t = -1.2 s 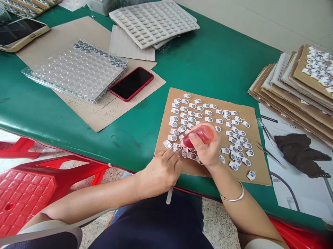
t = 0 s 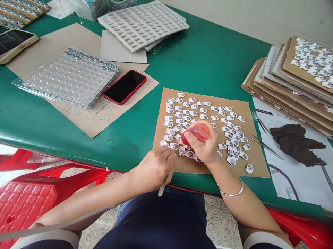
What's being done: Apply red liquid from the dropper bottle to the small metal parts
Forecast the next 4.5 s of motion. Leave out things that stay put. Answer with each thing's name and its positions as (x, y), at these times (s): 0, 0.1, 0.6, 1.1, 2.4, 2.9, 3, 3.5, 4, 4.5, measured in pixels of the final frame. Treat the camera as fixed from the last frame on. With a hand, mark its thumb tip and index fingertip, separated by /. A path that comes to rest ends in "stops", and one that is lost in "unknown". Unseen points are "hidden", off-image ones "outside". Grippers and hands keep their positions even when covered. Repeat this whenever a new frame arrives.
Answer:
red liquid dropper bottle: (195, 134) (195, 134) (194, 137) (211, 157) (200, 160) stops
metal tweezers: (165, 180) (164, 174) (165, 143) (161, 137) stops
left hand: (172, 162)/(171, 167) (172, 160)/(171, 166) (170, 146)/(169, 152) (171, 145)/(169, 149) stops
right hand: (185, 133)/(191, 129) (184, 134)/(191, 130) (181, 138)/(189, 133) (204, 156)/(218, 142) (190, 158)/(199, 150) (190, 159)/(199, 152) stops

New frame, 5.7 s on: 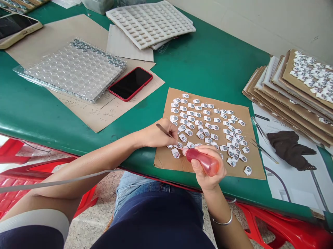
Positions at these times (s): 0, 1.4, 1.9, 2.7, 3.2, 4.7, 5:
red liquid dropper bottle: (202, 160) (221, 148) (203, 150) (199, 148) (200, 149) (205, 153) (204, 155)
metal tweezers: (167, 133) (157, 161) (160, 186) (161, 190) (161, 190) (163, 155) (170, 144)
left hand: (176, 143)/(176, 145) (170, 159)/(170, 164) (172, 170)/(169, 177) (170, 173)/(169, 177) (170, 172)/(169, 177) (170, 157)/(171, 164) (175, 153)/(174, 157)
right hand: (191, 159)/(201, 151) (223, 145)/(221, 138) (196, 147)/(198, 143) (192, 146)/(194, 143) (192, 146)/(194, 143) (198, 149)/(201, 147) (196, 151)/(200, 148)

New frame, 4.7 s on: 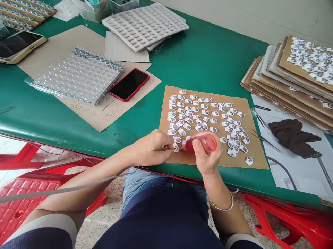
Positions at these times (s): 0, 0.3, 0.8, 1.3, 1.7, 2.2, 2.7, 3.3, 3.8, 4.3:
red liquid dropper bottle: (201, 144) (200, 145) (203, 157) (200, 154) (200, 156) (198, 156) (198, 156) (196, 157) stops
metal tweezers: (162, 149) (167, 137) (165, 133) stops
left hand: (168, 150)/(170, 156) (173, 146)/(172, 150) (172, 146)/(171, 146) stops
right hand: (194, 140)/(197, 138) (192, 142)/(196, 140) (196, 154)/(203, 147) (193, 153)/(200, 146) (192, 156)/(199, 148) (190, 156)/(196, 147) (190, 156)/(197, 148) (189, 157)/(195, 148) (185, 158)/(194, 148) (184, 160)/(193, 149)

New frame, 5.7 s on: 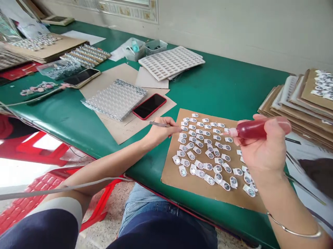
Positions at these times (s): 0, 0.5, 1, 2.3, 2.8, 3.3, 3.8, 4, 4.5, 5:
red liquid dropper bottle: (257, 129) (245, 118) (265, 116) hidden (221, 129) (218, 132) (208, 133) stops
metal tweezers: (165, 125) (170, 130) (175, 143) (181, 136) (175, 145) (176, 147) (177, 163) (178, 167) stops
left hand: (181, 128)/(177, 129) (184, 131)/(183, 133) (185, 141)/(187, 142) (196, 137)/(195, 138) (187, 144)/(188, 147) (186, 144)/(187, 148) (187, 154)/(184, 156) stops
right hand: (269, 119)/(258, 118) (256, 106)/(244, 110) (275, 106)/(262, 109) unknown

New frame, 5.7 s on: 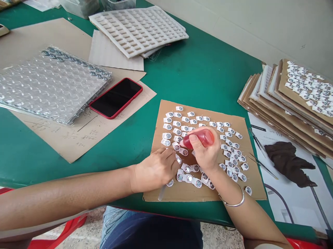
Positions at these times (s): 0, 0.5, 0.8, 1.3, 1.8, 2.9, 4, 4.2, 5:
red liquid dropper bottle: (198, 138) (198, 139) (199, 138) (199, 138) (201, 138) (202, 147) stops
metal tweezers: (165, 183) (165, 182) (165, 181) (164, 178) (161, 172) (158, 145) (158, 142) stops
left hand: (176, 164)/(173, 167) (175, 163)/(172, 167) (174, 163)/(172, 167) (174, 163)/(171, 166) (173, 160)/(171, 166) (173, 149)/(173, 152) (172, 148)/(172, 150) stops
right hand: (190, 135)/(194, 134) (190, 134)/(194, 134) (191, 134)/(195, 133) (192, 135)/(196, 133) (193, 134)/(198, 132) (188, 148)/(197, 141) stops

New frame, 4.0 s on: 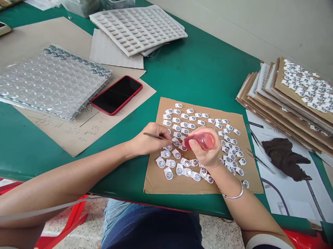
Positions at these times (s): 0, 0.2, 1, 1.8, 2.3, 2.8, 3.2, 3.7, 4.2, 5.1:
red liquid dropper bottle: (199, 141) (199, 142) (198, 142) (196, 142) (239, 123) (239, 117) (207, 112) (197, 118) (181, 126) (181, 126)
metal tweezers: (158, 137) (158, 136) (158, 135) (158, 134) (151, 130) (148, 135) (147, 153) (151, 154) (153, 172) (153, 172)
left hand: (171, 143)/(172, 145) (171, 143)/(171, 145) (171, 143)/(171, 144) (172, 142)/(171, 143) (172, 136)/(170, 137) (163, 134)/(164, 134) (161, 146)/(162, 151) (161, 146)/(160, 153) (162, 154)/(160, 157) (163, 153)/(160, 156)
right hand: (189, 141)/(195, 135) (188, 141)/(194, 136) (188, 142)/(194, 137) (186, 142)/(192, 135) (267, 114)/(246, 118) (263, 110)/(235, 111) (211, 102)/(205, 105) (197, 109)/(196, 109) (171, 125)/(178, 121) (170, 126)/(177, 122)

